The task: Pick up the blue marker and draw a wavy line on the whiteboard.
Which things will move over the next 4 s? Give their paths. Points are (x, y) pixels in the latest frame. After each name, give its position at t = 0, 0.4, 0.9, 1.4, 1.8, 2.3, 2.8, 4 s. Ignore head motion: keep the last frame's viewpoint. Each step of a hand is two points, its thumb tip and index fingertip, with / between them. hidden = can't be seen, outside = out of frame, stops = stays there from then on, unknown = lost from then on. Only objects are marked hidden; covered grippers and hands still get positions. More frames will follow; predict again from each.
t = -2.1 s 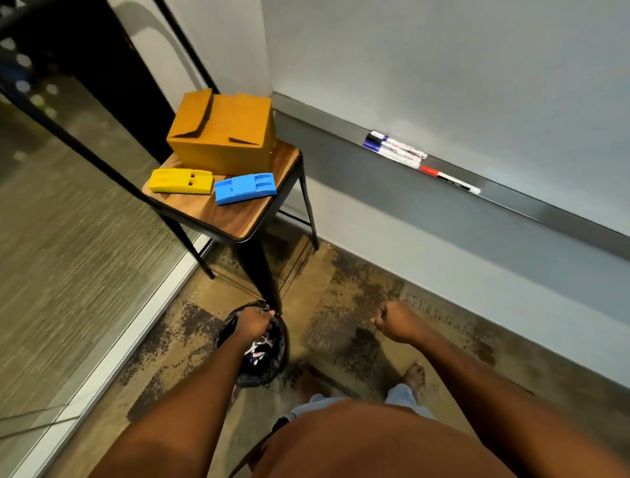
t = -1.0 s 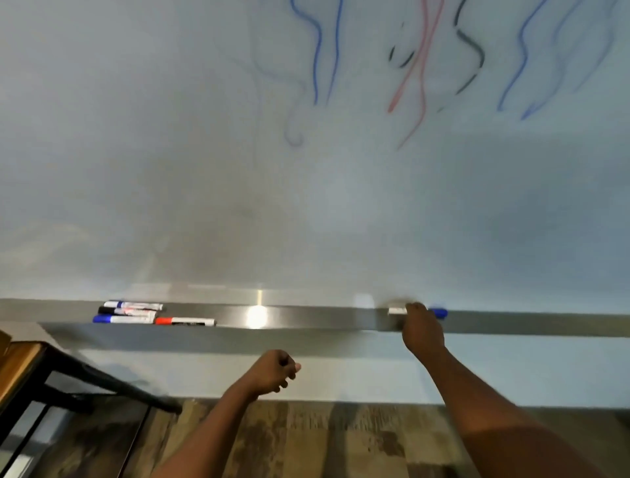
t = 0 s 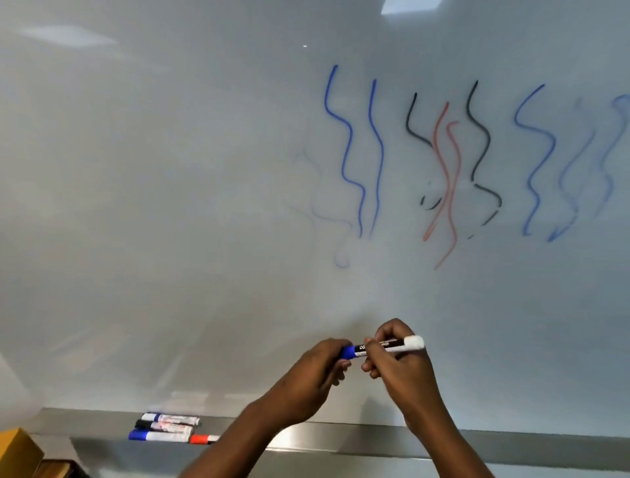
blue-capped whiteboard marker: (382, 348) (305, 310) (322, 219) (291, 168) (293, 280) (303, 255) (325, 326) (339, 328)
left hand: (346, 356)/(356, 351) (252, 312)/(263, 310) (133, 136)/(142, 141) (205, 153)/(196, 157) (204, 161)/(194, 157) (203, 161)/(192, 159) (202, 161)/(192, 161) (291, 309)/(288, 306)
right hand: (367, 339)/(375, 347) (287, 290)/(277, 312) (281, 184)/(262, 199) (280, 157)/(281, 159) (290, 265)/(291, 269) (300, 241)/(300, 245) (318, 316)/(314, 319) (323, 334)/(325, 322)

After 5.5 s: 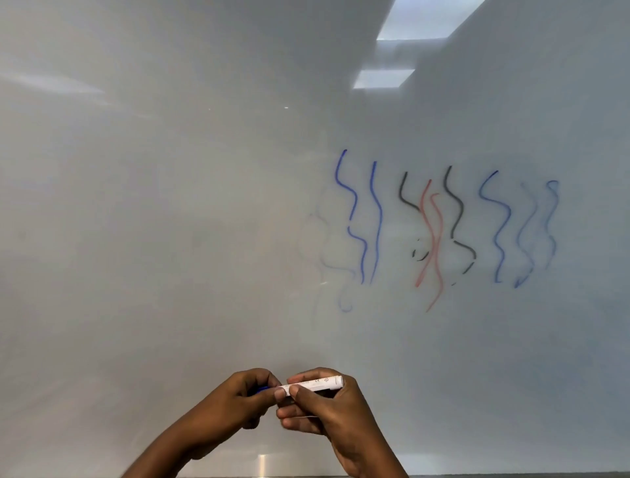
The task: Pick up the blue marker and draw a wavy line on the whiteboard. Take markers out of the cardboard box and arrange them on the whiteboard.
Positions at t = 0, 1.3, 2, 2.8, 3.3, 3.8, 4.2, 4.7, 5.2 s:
blue-capped whiteboard marker: (298, 387) outside outside hidden hidden hidden hidden hidden hidden
left hand: (282, 392)/(280, 404) outside unknown
right hand: (290, 389)/(291, 386) outside outside outside outside outside outside outside outside

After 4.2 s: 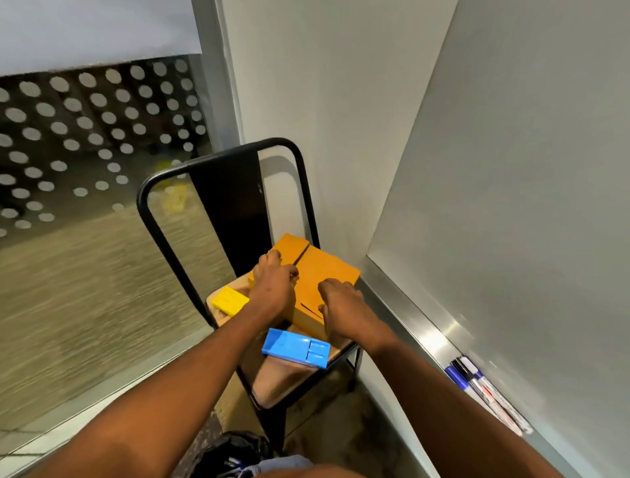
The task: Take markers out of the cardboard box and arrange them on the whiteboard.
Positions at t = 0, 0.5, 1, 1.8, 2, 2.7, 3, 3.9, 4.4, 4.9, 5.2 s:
orange cardboard box: (307, 279) (305, 283) (314, 285) (304, 284) (308, 278) (310, 283) (310, 282) (319, 288) (321, 292) (320, 290) (310, 300)
bunch of blue markers: hidden hidden hidden hidden hidden (284, 288) (284, 288) (289, 291) (290, 285) (292, 278) (307, 251)
left hand: (293, 275)/(297, 268) (285, 270)/(296, 262) (275, 253)/(289, 247) (247, 245)/(252, 240) (254, 230)/(253, 240) (263, 277)/(261, 252) (261, 275)/(259, 253) (265, 263)/(268, 256) (266, 240)/(272, 240) (269, 229)/(273, 233) (288, 227)/(299, 216)
right hand: (320, 304)/(318, 288) (304, 276)/(312, 278) (330, 298)/(344, 292) (301, 290)/(312, 277) (294, 303)/(294, 287) (289, 310)/(298, 307) (309, 311)/(306, 281) (286, 283)/(292, 284) (274, 287)/(278, 286) (292, 284)/(290, 281) (319, 266)/(318, 261)

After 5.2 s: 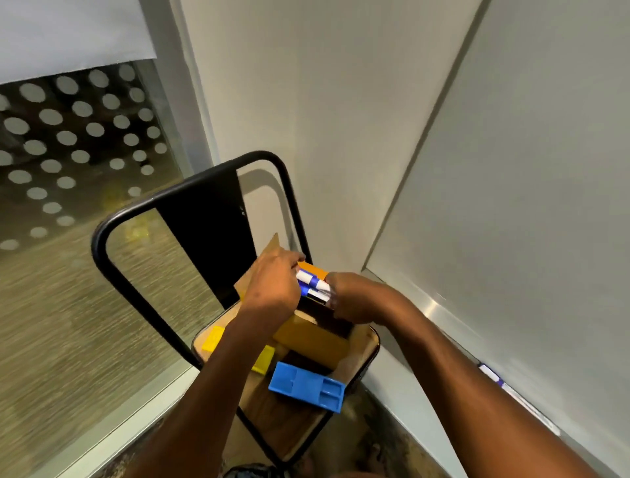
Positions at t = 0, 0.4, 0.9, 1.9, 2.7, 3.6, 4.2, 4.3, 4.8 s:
orange cardboard box: (310, 320) (293, 297) stops
bunch of blue markers: (320, 290) (453, 323) (592, 451) outside outside outside outside outside outside
left hand: (293, 263)/(303, 247) (421, 315)/(433, 290) (560, 435)/(561, 420) (595, 463)/(588, 450) (593, 463)/(582, 461) (587, 470)/(585, 477) (591, 476)/outside outside outside
right hand: (334, 303)/(330, 295) (476, 346)/(461, 334) (582, 470)/(589, 448) outside outside outside outside outside outside

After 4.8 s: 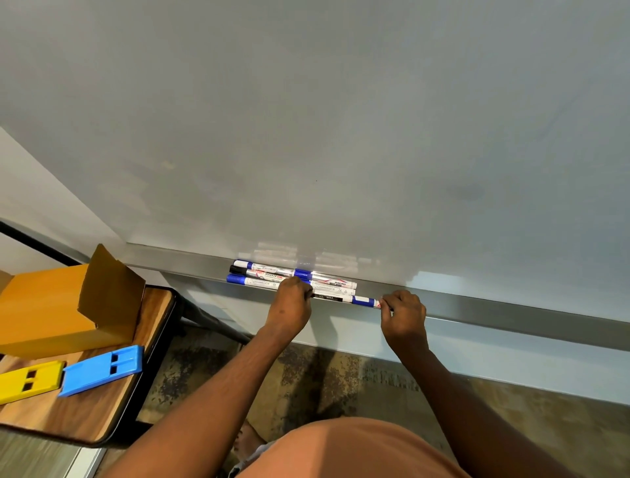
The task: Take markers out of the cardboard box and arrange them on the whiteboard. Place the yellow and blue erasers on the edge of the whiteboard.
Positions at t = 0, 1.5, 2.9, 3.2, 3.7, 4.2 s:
yellow eraser: (28, 382) (21, 385) (149, 388) (231, 369) (391, 298) (450, 298)
blue eraser: (100, 371) (96, 372) (232, 367) (320, 362) (505, 331) (528, 311)
left hand: (304, 295)/(307, 303) (31, 396)/(32, 391) (141, 408)/(144, 374) (242, 397)/(239, 364) (406, 333)/(405, 300) (464, 322)/(461, 288)
right hand: (384, 303)/(382, 304) (109, 388)/(104, 359) (233, 394)/(230, 358) (348, 389)/(337, 350) (530, 362)/(532, 321) (552, 337)/(556, 298)

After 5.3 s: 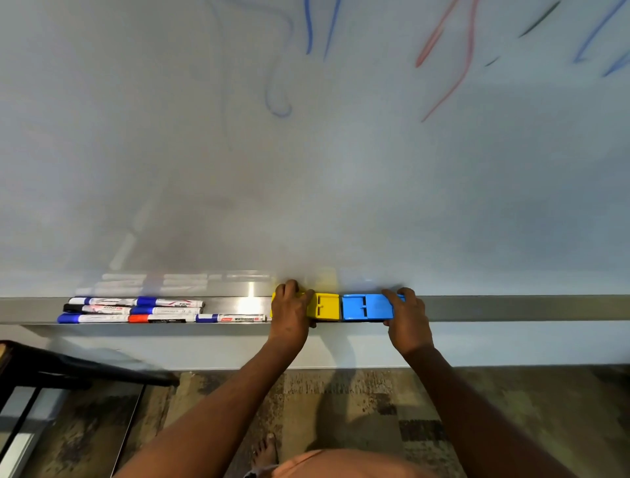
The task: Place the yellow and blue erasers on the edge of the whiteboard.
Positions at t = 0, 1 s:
left hand: (312, 323)/(310, 294) (302, 315)/(294, 310)

